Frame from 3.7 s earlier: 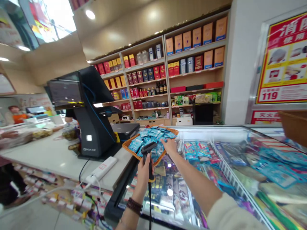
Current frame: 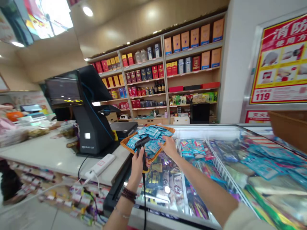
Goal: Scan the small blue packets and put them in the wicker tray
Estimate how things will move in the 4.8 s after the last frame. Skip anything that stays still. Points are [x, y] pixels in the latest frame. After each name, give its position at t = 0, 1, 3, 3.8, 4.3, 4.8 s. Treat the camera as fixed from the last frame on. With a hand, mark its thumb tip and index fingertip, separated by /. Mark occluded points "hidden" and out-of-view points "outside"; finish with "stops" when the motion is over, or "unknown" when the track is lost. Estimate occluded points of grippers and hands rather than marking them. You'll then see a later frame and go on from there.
black handheld barcode scanner: [141, 144] [173, 155] [194, 151] [138, 145] [143, 149] [187, 155]
small blue packet: hidden hidden hidden [152, 142] [162, 140] [212, 150]
left hand: [145, 145]/[145, 155] [178, 157]/[173, 166] [200, 155]/[195, 164] [141, 146]/[142, 156] [145, 150]/[147, 161] [193, 157]/[188, 166]

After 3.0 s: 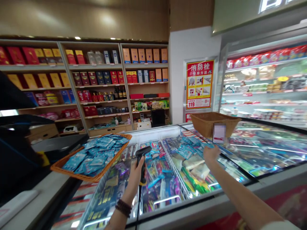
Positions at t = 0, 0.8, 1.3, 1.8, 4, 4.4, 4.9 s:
black handheld barcode scanner: [142, 153] [78, 164] [87, 166] [137, 159] [99, 158] [84, 165] [87, 169]
small blue packet: hidden [104, 155] [117, 149] [159, 149] hidden hidden hidden
left hand: [145, 155]/[144, 165] [81, 164]/[86, 176] [86, 168]/[92, 180] [140, 160]/[139, 169] [101, 158]/[103, 169] [86, 164]/[90, 177] [89, 169]/[91, 181]

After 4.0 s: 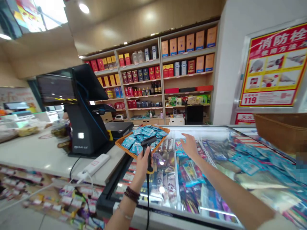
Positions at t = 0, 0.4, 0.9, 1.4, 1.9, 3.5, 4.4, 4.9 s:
black handheld barcode scanner: [148, 144] [137, 147] [138, 150] [169, 154] [187, 158] [167, 146] [135, 150] [171, 155]
small blue packet: hidden [151, 144] [152, 142] [189, 149] [198, 149] hidden hidden hidden
small blue packet: hidden hidden hidden hidden hidden hidden [150, 144] [169, 146]
left hand: [151, 144]/[150, 154] [139, 147]/[140, 157] [141, 151]/[141, 161] [173, 155]/[169, 165] [192, 160]/[186, 168] [171, 149]/[168, 158] [137, 152]/[137, 162] [175, 157]/[171, 167]
right hand: [181, 139]/[179, 134] [152, 146]/[153, 140] [153, 143]/[152, 141] [192, 147]/[197, 153] [202, 150]/[204, 156] [227, 144]/[228, 142] [151, 147]/[151, 142] unknown

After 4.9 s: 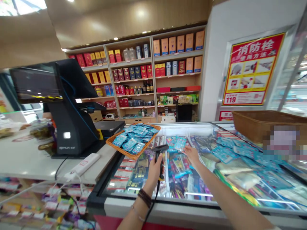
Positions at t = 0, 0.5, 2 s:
black handheld barcode scanner: [160, 150] [175, 152] [171, 142]
small blue packet: [160, 143] [181, 144] hidden
left hand: [164, 151]/[161, 161] [179, 153]/[175, 162] [176, 144]/[171, 154]

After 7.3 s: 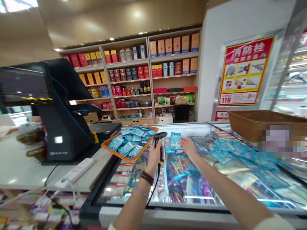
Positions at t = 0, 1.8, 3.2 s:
black handheld barcode scanner: [159, 137] [203, 136] [139, 139]
left hand: [163, 137]/[161, 147] [209, 135]/[203, 146] [141, 139]/[142, 148]

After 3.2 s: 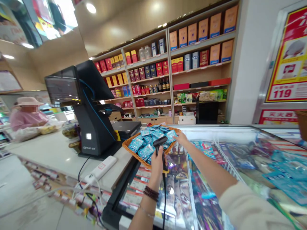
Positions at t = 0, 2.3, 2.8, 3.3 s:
black handheld barcode scanner: [160, 143] [215, 154] [232, 146] [265, 152]
small blue packet: [171, 135] hidden [267, 158] hidden
left hand: [162, 143]/[162, 153] [224, 160]/[214, 170] [246, 149]/[228, 159] [280, 153]/[262, 167]

